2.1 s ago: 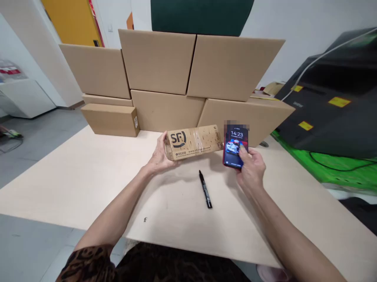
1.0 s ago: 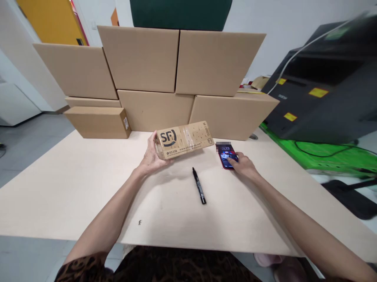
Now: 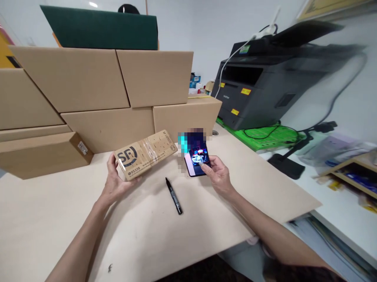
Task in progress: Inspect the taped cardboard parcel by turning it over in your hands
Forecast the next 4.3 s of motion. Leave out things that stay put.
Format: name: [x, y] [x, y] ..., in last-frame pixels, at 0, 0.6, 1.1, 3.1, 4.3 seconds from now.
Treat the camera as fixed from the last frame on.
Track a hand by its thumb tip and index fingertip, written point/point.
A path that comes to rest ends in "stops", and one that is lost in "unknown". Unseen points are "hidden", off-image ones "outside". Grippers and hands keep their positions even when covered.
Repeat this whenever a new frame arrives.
SF cardboard parcel with yellow tape: [145, 155] [145, 155] [147, 155] [154, 155] [153, 157]
smartphone in red case: [197, 154] [200, 158] [202, 160] [202, 164] [202, 164]
left hand: [141, 179]/[117, 150] [142, 179]/[118, 150] [142, 179]/[118, 150] [115, 171]/[123, 153] [114, 175]/[131, 157]
right hand: [201, 163]/[202, 160] [199, 159]/[205, 163] [203, 160]/[204, 161] [181, 138]/[166, 137] [177, 155]/[173, 135]

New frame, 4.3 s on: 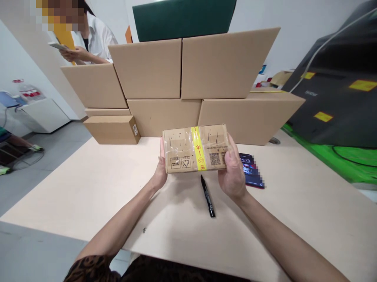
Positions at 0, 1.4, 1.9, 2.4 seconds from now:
SF cardboard parcel with yellow tape: [196, 149] [204, 158] [201, 151] [204, 142]
left hand: [159, 156]/[173, 144] [202, 187]/[169, 149] [199, 182]/[167, 149] [179, 159]/[165, 142]

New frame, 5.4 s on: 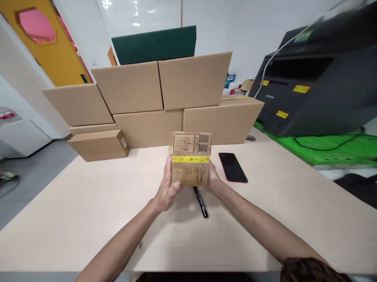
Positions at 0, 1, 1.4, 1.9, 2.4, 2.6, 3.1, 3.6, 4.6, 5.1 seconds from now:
SF cardboard parcel with yellow tape: [191, 159] [169, 152] [169, 157] [177, 152] [182, 150] [185, 151] [182, 156] [184, 153] [180, 149] [172, 160]
left hand: [178, 184]/[170, 157] [188, 183]/[188, 168] [191, 188]/[191, 173] [172, 174]/[174, 162] [154, 158]/[152, 145] [157, 162]/[157, 145] [159, 158]/[153, 146] [155, 159]/[156, 146] [154, 168]/[152, 145] [139, 155]/[140, 141]
right hand: [200, 149]/[186, 156] [185, 165]/[190, 156] [187, 163]/[187, 159] [197, 154]/[193, 150] [203, 151]/[200, 148] [206, 150]/[203, 150] [204, 151]/[201, 151] [205, 149]/[202, 149] [197, 151]/[193, 153] [193, 154]/[185, 159]

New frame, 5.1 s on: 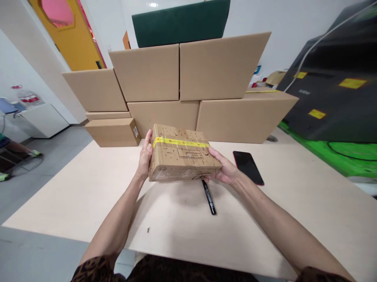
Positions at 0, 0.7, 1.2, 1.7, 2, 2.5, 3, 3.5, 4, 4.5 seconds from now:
SF cardboard parcel with yellow tape: [183, 153] [196, 151] [191, 150] [194, 156] [191, 158] [185, 153] [194, 161] [189, 155] [192, 151] [186, 152]
left hand: [151, 144]/[152, 130] [161, 146]/[171, 149] [167, 148]/[166, 137] [165, 165]/[164, 134] [160, 144]/[162, 136] [156, 140]/[167, 144] [167, 155]/[160, 135] [161, 144]/[164, 136] [168, 157]/[163, 136] [150, 141]/[160, 140]
right hand: [207, 148]/[197, 153] [217, 158]/[228, 127] [216, 144]/[213, 131] [216, 140]/[208, 142] [223, 140]/[211, 132] [202, 176]/[214, 130] [220, 141]/[216, 131] [209, 148]/[208, 135] [219, 136]/[203, 134] [203, 154]/[210, 131]

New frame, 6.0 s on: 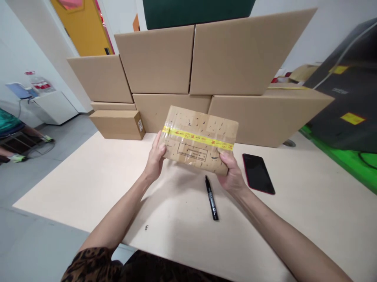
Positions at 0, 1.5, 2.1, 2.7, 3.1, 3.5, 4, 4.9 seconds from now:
SF cardboard parcel with yellow tape: [199, 140] [209, 165] [204, 161] [205, 165] [225, 158] [203, 155] [204, 154] [193, 152]
left hand: [162, 145]/[164, 131] [189, 199]/[164, 132] [188, 194]/[188, 156] [182, 195]/[179, 154] [191, 189]/[180, 138] [191, 184]/[181, 136] [179, 182]/[167, 127] [178, 181]/[166, 128]
right hand: [219, 151]/[216, 143] [220, 194]/[239, 137] [213, 188]/[213, 160] [216, 188]/[221, 169] [245, 178]/[247, 154] [212, 183]/[217, 140] unknown

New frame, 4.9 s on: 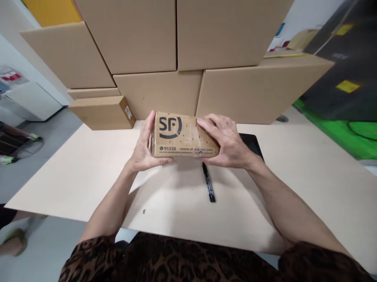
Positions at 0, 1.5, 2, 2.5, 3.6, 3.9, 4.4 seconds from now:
SF cardboard parcel with yellow tape: [184, 136] [201, 130] [189, 142] [185, 147] [192, 131] [198, 135] [190, 125]
right hand: [198, 157]/[194, 122] [210, 159]/[228, 98] [200, 160]/[207, 114] [193, 157]/[191, 130] unknown

